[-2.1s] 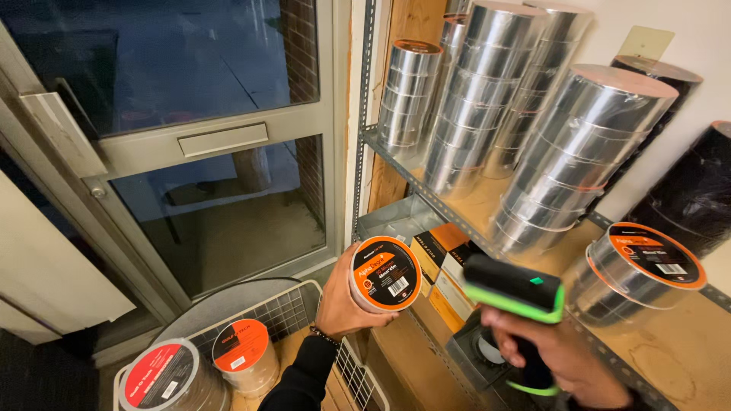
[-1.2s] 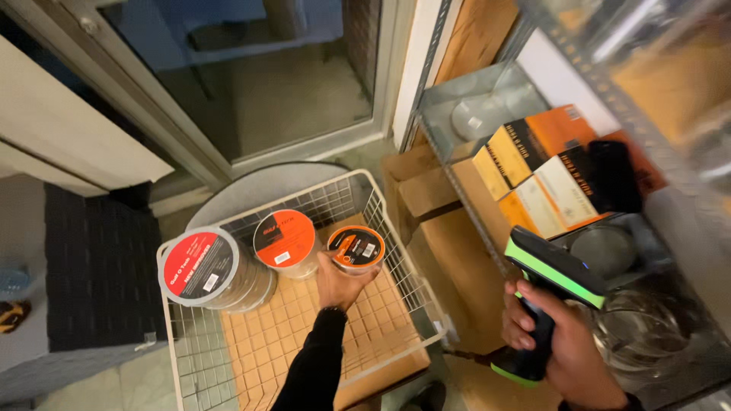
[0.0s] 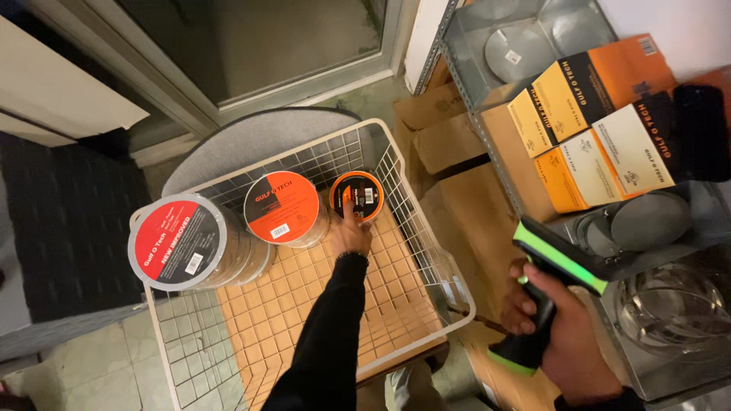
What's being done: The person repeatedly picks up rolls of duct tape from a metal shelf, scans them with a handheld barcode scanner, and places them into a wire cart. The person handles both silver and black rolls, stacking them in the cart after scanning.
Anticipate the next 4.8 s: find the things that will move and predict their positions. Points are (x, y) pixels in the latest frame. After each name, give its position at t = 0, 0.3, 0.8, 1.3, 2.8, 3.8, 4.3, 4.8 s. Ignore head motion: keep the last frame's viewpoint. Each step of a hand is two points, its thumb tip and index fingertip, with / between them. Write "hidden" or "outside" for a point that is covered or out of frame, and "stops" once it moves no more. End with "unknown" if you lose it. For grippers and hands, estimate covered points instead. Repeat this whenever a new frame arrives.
black and green barcode scanner: (555, 269) (595, 296) outside hidden hidden hidden hidden outside
small silver tape roll with black, orange-rimmed label: (356, 196) (359, 197) (367, 209) (367, 209) (367, 209) (367, 209) (367, 209) hidden
small silver tape roll with black, orange-rimmed label: hidden hidden hidden outside hidden hidden (644, 207) (386, 202)
left hand: (363, 225)/(349, 198) (375, 223)/(363, 188) (683, 270)/(612, 279) unknown
right hand: (527, 272)/(516, 277) (563, 292)/(547, 298) outside unknown

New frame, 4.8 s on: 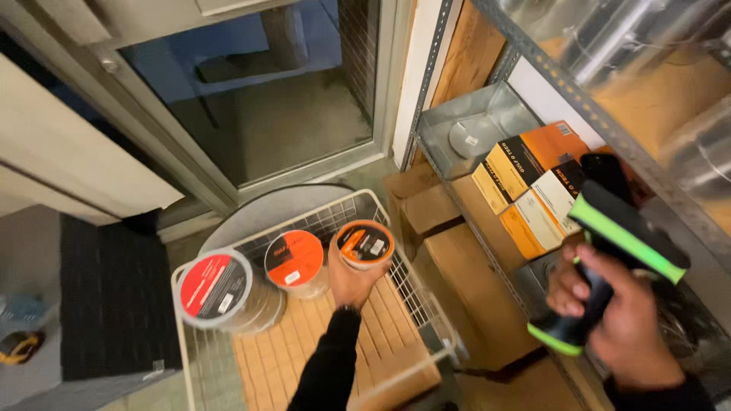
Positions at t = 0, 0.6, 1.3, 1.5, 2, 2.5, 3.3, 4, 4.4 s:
black and green barcode scanner: (621, 243) (582, 284) (575, 248) (576, 242) (618, 249) outside hidden hidden outside
small silver tape roll with black, orange-rimmed label: (364, 245) (353, 246) (351, 249) (352, 249) (351, 249) (376, 267) stops
small silver tape roll with black, orange-rimmed label: outside outside outside outside outside outside outside outside (684, 194)
left hand: (393, 267)/(348, 234) (377, 260)/(342, 243) (375, 262)/(327, 247) (375, 266)/(323, 250) (369, 261)/(355, 255) (588, 231)/(551, 267) outside outside outside/(714, 146)
right hand: (587, 262)/(573, 267) (548, 288)/(538, 296) (547, 256)/(534, 263) (548, 250)/(538, 259) (581, 257)/(570, 265) outside unknown

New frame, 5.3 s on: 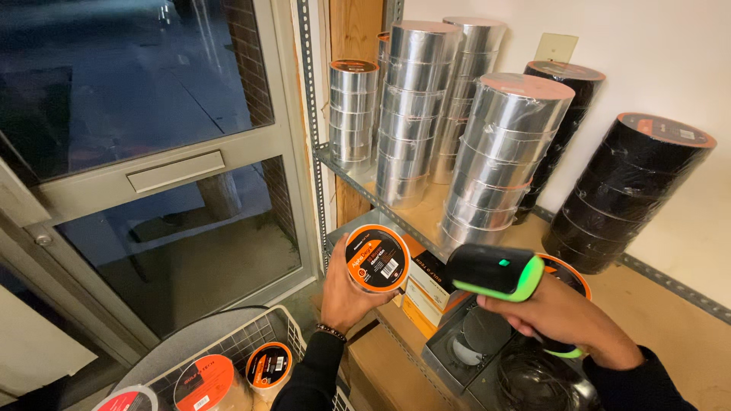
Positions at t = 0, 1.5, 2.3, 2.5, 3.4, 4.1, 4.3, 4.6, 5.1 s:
black and green barcode scanner: (498, 276) (389, 276) (392, 292) (395, 293) (385, 285) (492, 281) (565, 284) (719, 309) outside
small silver tape roll with black, orange-rimmed label: (377, 260) (263, 348) (265, 356) (262, 358) (269, 360) (261, 357) stops
small silver tape roll with black, orange-rimmed label: (565, 279) (565, 279) (565, 279) (565, 279) (565, 279) (565, 279) (565, 279) (547, 285) (551, 283)
left hand: (395, 293)/(349, 235) (286, 354)/(250, 344) (289, 368)/(238, 358) (284, 368)/(237, 359) (281, 376)/(257, 358) (380, 283)/(378, 298) (442, 279)/(439, 291) (553, 319)/(520, 251) (561, 323)/(509, 252)
right hand: (480, 309)/(493, 317) (374, 289)/(376, 295) (377, 304)/(376, 310) (379, 305)/(379, 311) (368, 295)/(369, 301) (465, 288)/(464, 296) (533, 289)/(529, 299) (671, 308)/(667, 321) (695, 308)/(688, 319)

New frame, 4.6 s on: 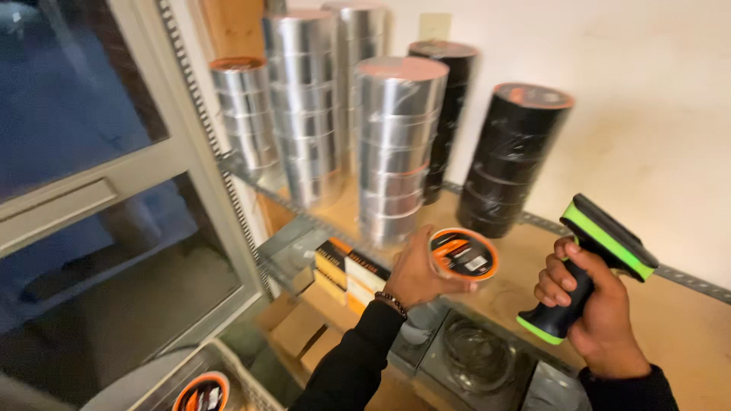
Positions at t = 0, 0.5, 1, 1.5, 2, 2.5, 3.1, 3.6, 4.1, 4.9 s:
black and green barcode scanner: (603, 244) (621, 241) (568, 228) (426, 244) (327, 298) (314, 306) (335, 247) (323, 267) (309, 286) (299, 293)
small silver tape roll with black, orange-rimmed label: (463, 256) (474, 249) (446, 238) (263, 291) (192, 335) (183, 340) (167, 348) (167, 387) (180, 391) (187, 391)
left hand: (475, 286)/(438, 226) (485, 286)/(431, 228) (460, 289)/(407, 209) (308, 318)/(238, 265) (247, 351)/(167, 310) (237, 357)/(154, 317) (227, 362)/(147, 324) (212, 403)/(141, 383) (216, 399)/(161, 397) (228, 398)/(162, 403)
right hand: (567, 252)/(566, 264) (586, 247)/(583, 257) (538, 238)/(535, 248) (411, 263)/(417, 273) (321, 332)/(338, 337) (310, 341)/(345, 344) (315, 263)/(318, 272) (307, 277)/(306, 285) (296, 303)/(299, 310) (287, 308)/(290, 314)

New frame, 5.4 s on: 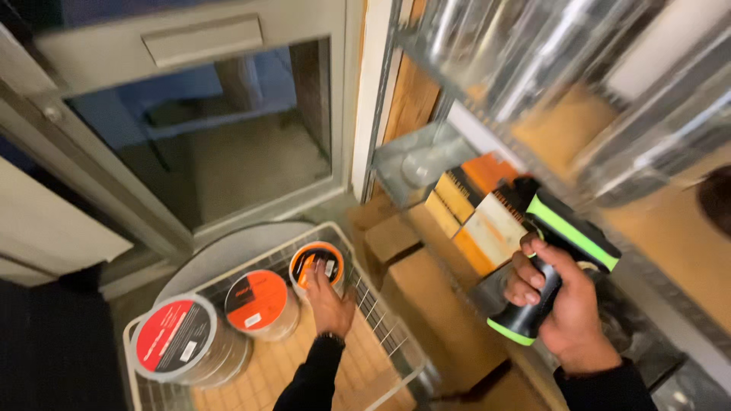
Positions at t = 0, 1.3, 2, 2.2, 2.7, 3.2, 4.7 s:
black and green barcode scanner: (568, 240) outside outside outside (545, 267) (519, 287) (453, 246)
large silver tape roll with orange Gulf O Tech label: hidden outside outside (566, 192) (378, 266) (367, 266) (254, 292)
left hand: (352, 283)/(315, 260) outside outside/(661, 31) (565, 260)/(507, 184) (403, 308)/(337, 278) (386, 295)/(315, 254) (285, 308)/(221, 292)
right hand: (533, 245)/(529, 255) outside outside outside (523, 303)/(521, 306) (509, 331)/(529, 337) (431, 266)/(427, 274)

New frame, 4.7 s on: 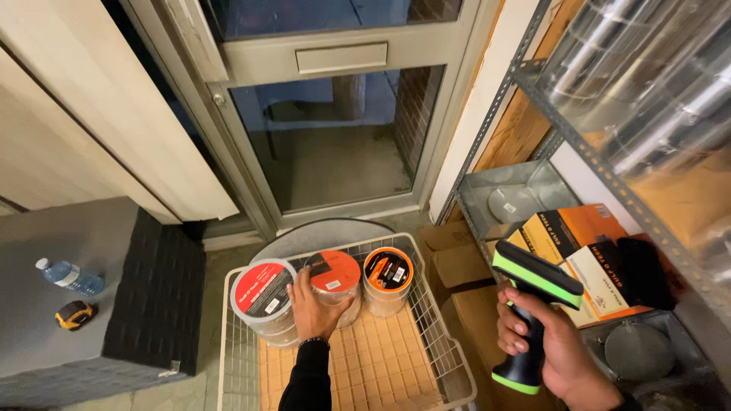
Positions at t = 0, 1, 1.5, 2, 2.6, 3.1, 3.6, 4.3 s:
black and green barcode scanner: (536, 282) (535, 249) (703, 274) outside outside outside outside (502, 261)
large silver tape roll with orange Gulf O Tech label: outside outside outside outside outside outside (548, 220) (361, 270)
left hand: (351, 297)/(304, 267) (349, 300)/(308, 273) (431, 268)/(439, 266) outside outside outside (552, 284)/(515, 176) (380, 312)/(323, 245)
right hand: (508, 295)/(501, 301) (506, 256)/(503, 265) (652, 279)/(639, 288) outside outside outside outside (484, 287)/(487, 292)

